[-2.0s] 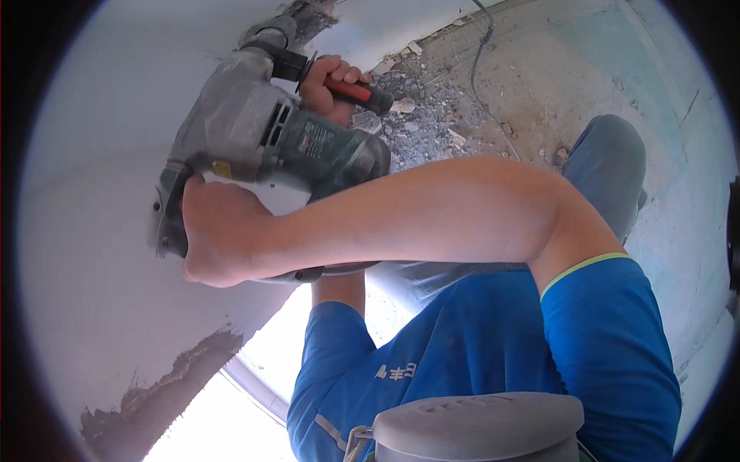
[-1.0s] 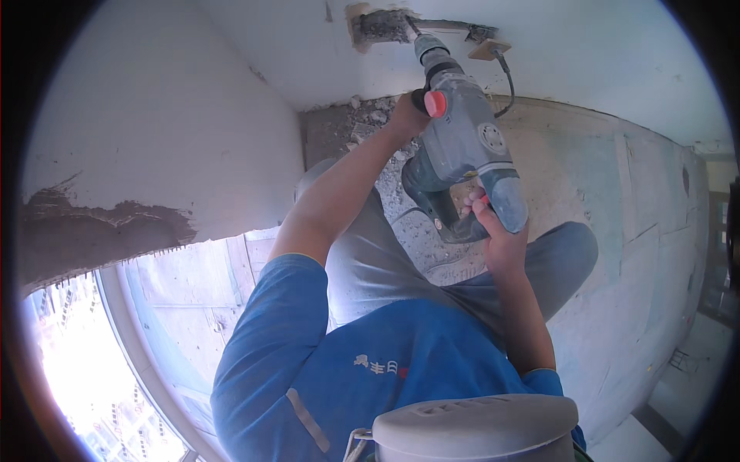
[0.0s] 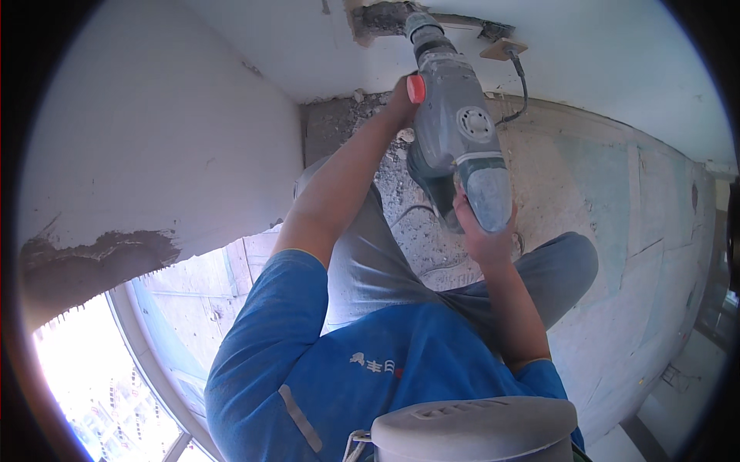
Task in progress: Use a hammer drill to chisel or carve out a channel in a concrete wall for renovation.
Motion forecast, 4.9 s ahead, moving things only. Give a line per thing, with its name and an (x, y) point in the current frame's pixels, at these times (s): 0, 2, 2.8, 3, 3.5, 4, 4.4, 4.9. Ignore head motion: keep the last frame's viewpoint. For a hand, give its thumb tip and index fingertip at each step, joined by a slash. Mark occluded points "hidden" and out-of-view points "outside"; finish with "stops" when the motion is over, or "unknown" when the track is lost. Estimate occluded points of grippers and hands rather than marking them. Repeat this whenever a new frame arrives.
grey and green corded hammer drill: (457, 125) (471, 73) (428, 118) (423, 139) (409, 122) (410, 134) (358, 123) (442, 131)
left hand: (439, 95)/(442, 82) (432, 71)/(434, 69) (404, 82)/(403, 75) (396, 88)/(400, 85) (377, 76)/(382, 73) (384, 88)/(396, 88) (353, 83)/(362, 84) (420, 82)/(431, 84)
right hand: (459, 199)/(462, 188) (531, 70)/(509, 69) (454, 183)/(458, 173) (444, 206)/(447, 198) (437, 191)/(444, 176) (435, 218)/(450, 191) (369, 217)/(385, 188) (451, 215)/(465, 195)

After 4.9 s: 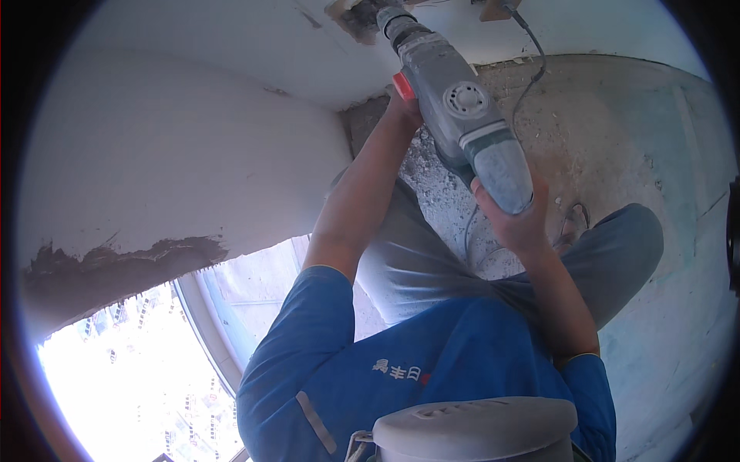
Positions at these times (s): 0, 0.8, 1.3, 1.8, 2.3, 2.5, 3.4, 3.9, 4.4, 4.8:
grey and green corded hammer drill: (456, 104) (457, 97) (486, 91) (463, 76) (485, 104) (474, 100) (470, 83) (476, 82) (454, 83) (458, 70)
left hand: (427, 63)/(440, 62) (438, 52)/(456, 52) (459, 56)/(474, 54) (446, 40)/(468, 34) (467, 56)/(483, 51) (463, 56)/(480, 51) (460, 42)/(477, 38) (464, 43)/(473, 39) (438, 38)/(458, 33) (453, 24)/(468, 22)
right hand: (477, 187)/(487, 162) (483, 186)/(497, 148) (514, 185)/(528, 143) (486, 160)/(490, 116) (501, 211)/(516, 164) (490, 200)/(503, 157) (486, 184)/(492, 133) (511, 187)/(520, 136) (475, 177)/(476, 122) (486, 168)/(484, 119)

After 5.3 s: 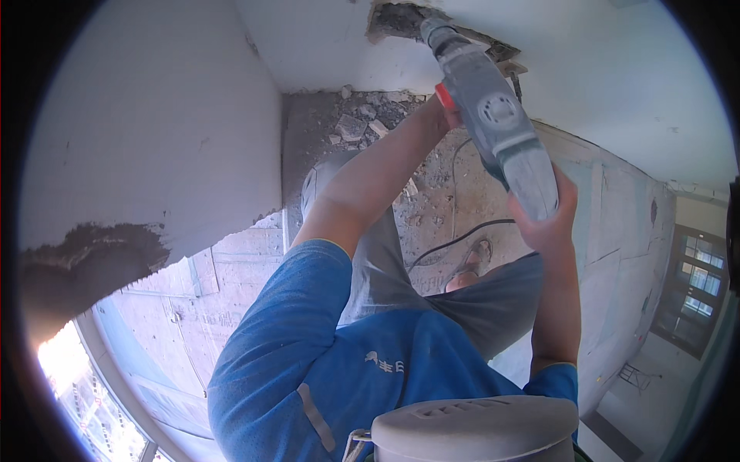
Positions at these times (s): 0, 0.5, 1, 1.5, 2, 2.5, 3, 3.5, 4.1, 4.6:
grey and green corded hammer drill: (491, 113) (490, 113) (516, 87) (476, 139) (463, 146) (454, 140) (452, 123) (460, 146) (465, 140) (425, 156)
left hand: (483, 75)/(498, 78) (477, 76)/(491, 82) (490, 58)/(507, 62) (449, 93)/(453, 93) (436, 107)/(433, 94) (428, 99)/(424, 87) (419, 77)/(420, 74) (427, 89)/(430, 88) (439, 84)/(446, 89) (399, 98)/(387, 91)
right hand: (515, 200)/(529, 168) (515, 196)/(528, 166) (556, 139)/(555, 115) (505, 197)/(512, 183) (523, 192)/(502, 178) (509, 178)/(491, 169) (511, 162)/(498, 154) (508, 200)/(492, 192) (514, 196)/(497, 190) (487, 205)/(462, 191)

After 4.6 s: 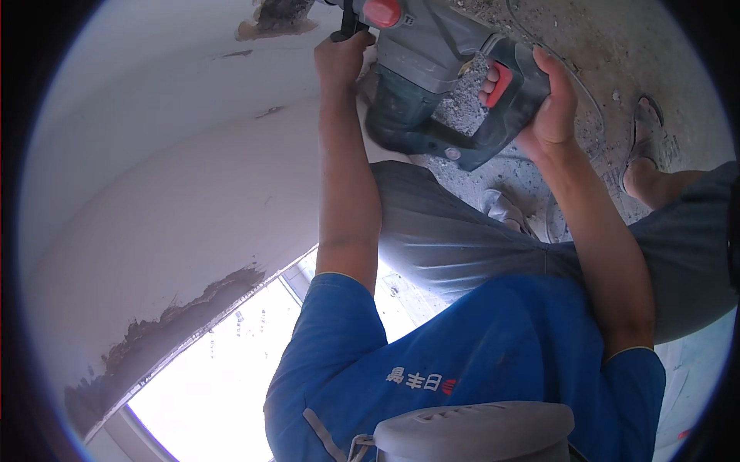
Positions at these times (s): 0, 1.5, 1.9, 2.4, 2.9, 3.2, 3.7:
grey and green corded hammer drill: (430, 60) (431, 62) (411, 75) (407, 61) (386, 68) (390, 87) (375, 78)
left hand: (366, 38)/(362, 39) (364, 44)/(353, 50) (347, 56)/(330, 64) (350, 46)/(340, 52) (332, 27)/(361, 10) (381, 26)/(377, 18) (363, 20)/(359, 10)
right hand: (536, 54)/(494, 61) (536, 56)/(497, 61) (503, 78)/(468, 83) (508, 54)/(471, 63) (442, 155)/(433, 111) (447, 164)/(434, 136) (413, 160)/(404, 138)

